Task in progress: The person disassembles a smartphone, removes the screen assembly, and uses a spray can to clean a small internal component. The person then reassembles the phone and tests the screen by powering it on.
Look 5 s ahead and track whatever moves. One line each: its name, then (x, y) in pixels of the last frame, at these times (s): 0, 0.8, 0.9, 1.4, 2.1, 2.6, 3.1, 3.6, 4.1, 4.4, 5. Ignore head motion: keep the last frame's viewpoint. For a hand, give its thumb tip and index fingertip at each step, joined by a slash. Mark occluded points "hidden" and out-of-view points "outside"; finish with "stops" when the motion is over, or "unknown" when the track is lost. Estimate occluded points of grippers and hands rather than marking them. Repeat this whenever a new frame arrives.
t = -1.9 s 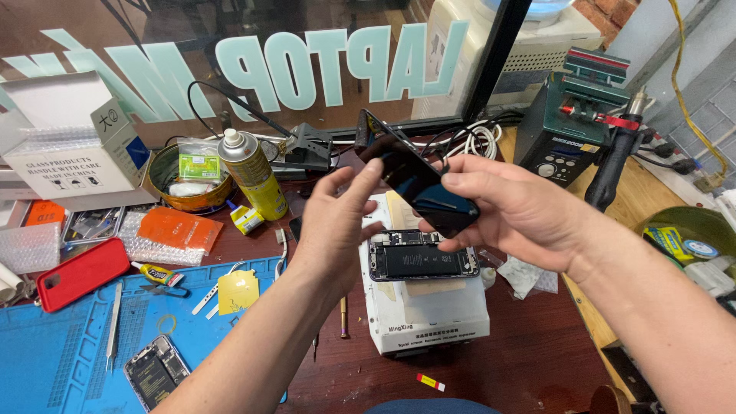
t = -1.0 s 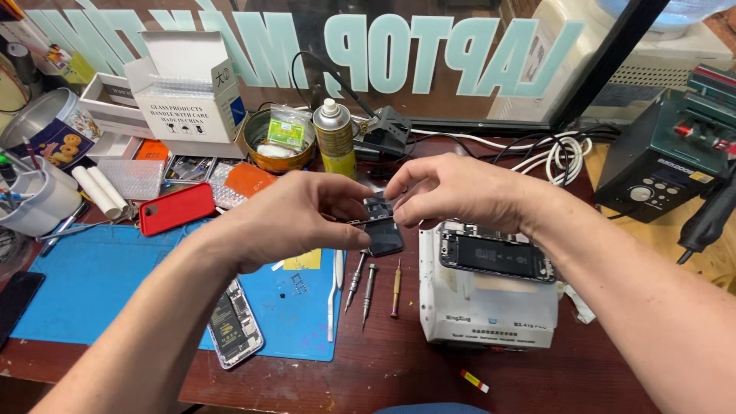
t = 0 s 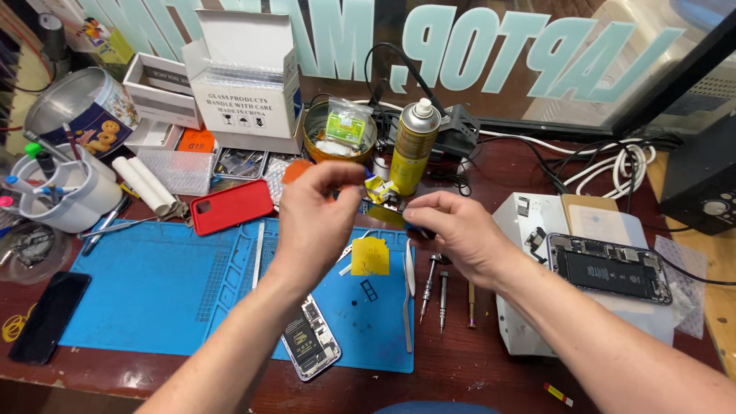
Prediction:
black phone screen assembly: (382, 215) (401, 224) (391, 226) (368, 195) (372, 172) (374, 166) (384, 170) (385, 175) (386, 177) (382, 172) (387, 171)
white toothbrush: (409, 262) (409, 262) (409, 262) (419, 240) (444, 186) (410, 107) (409, 119) (419, 136) (465, 106) (454, 111) (446, 123)
left hand: (359, 192)/(359, 174) (388, 247)/(395, 220) (389, 250)/(400, 221) (361, 214)/(361, 210) (357, 197)/(351, 190) (368, 200)/(369, 172) (381, 205)/(382, 170) (374, 213)/(383, 180) (353, 217)/(358, 198) (357, 210)/(360, 194) (360, 210)/(367, 186)
right hand: (413, 216)/(409, 212) (420, 206)/(407, 203) (416, 206)/(401, 202) (406, 248)/(422, 256) (436, 197)/(441, 192) (389, 143)/(383, 139) (385, 160)/(391, 162) (392, 168)/(396, 173) (458, 113)/(450, 99) (449, 115)/(448, 75) (444, 126)/(434, 94)

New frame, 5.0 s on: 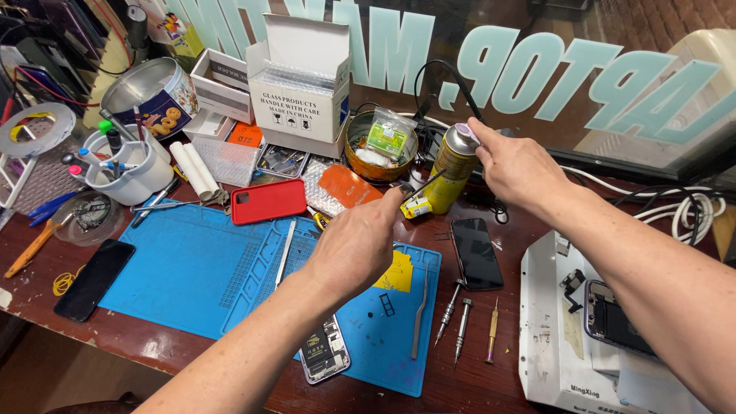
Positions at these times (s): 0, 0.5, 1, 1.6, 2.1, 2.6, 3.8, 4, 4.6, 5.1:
black phone screen assembly: (416, 191) (414, 191) (409, 199) hidden hidden (403, 199) (434, 200) (426, 191) (416, 208) (421, 207)
white toothbrush: (483, 149) (454, 162) (457, 209) (450, 212) (449, 241) (455, 236) (498, 213) (510, 206) (496, 224) (500, 208)
left hand: (383, 226)/(394, 203) (379, 226)/(389, 209) (382, 228)/(390, 215) (377, 231)/(391, 210) (377, 229)/(390, 213) (381, 228)/(389, 215) (399, 235)/(423, 207) (389, 225)/(385, 149) (388, 204)/(396, 198) (390, 203)/(398, 209)
right hand: (481, 151)/(475, 118) (455, 166)/(429, 118) (431, 201)/(399, 162) (430, 202)/(396, 159) (424, 219)/(394, 175) (426, 209)/(392, 169) (458, 178)/(450, 180) (477, 181)/(467, 159) (466, 196)/(457, 178) (474, 181)/(462, 175)

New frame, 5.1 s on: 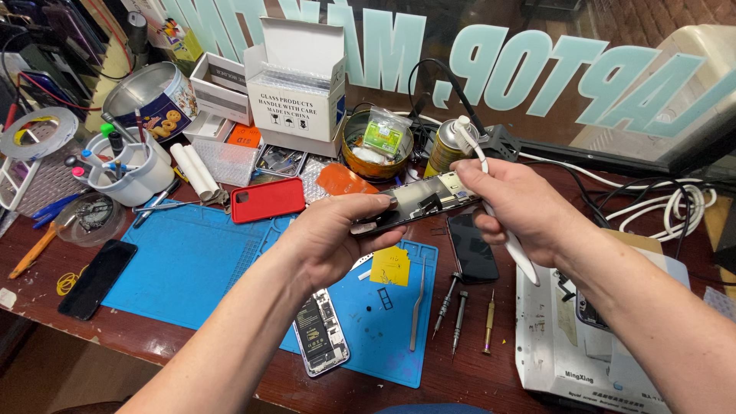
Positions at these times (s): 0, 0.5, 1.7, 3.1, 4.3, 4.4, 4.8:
black phone screen assembly: (414, 202) (385, 183) (362, 168) (532, 251) (668, 281) (668, 280) (697, 271)
white toothbrush: (492, 202) (451, 194) (444, 182) hidden (471, 258) stops
left hand: (383, 198)/(391, 205) (380, 179)/(395, 184) (351, 169)/(364, 173) (502, 233)/(512, 231) (637, 268)/(647, 264) (638, 267)/(645, 263) (663, 260)/(673, 253)
right hand: (466, 176)/(454, 171) (432, 194)/(418, 155) (438, 193)/(433, 166) (608, 258)/(590, 245) (729, 355)/(723, 334) (725, 356)/(719, 333) (723, 330)/(709, 317)

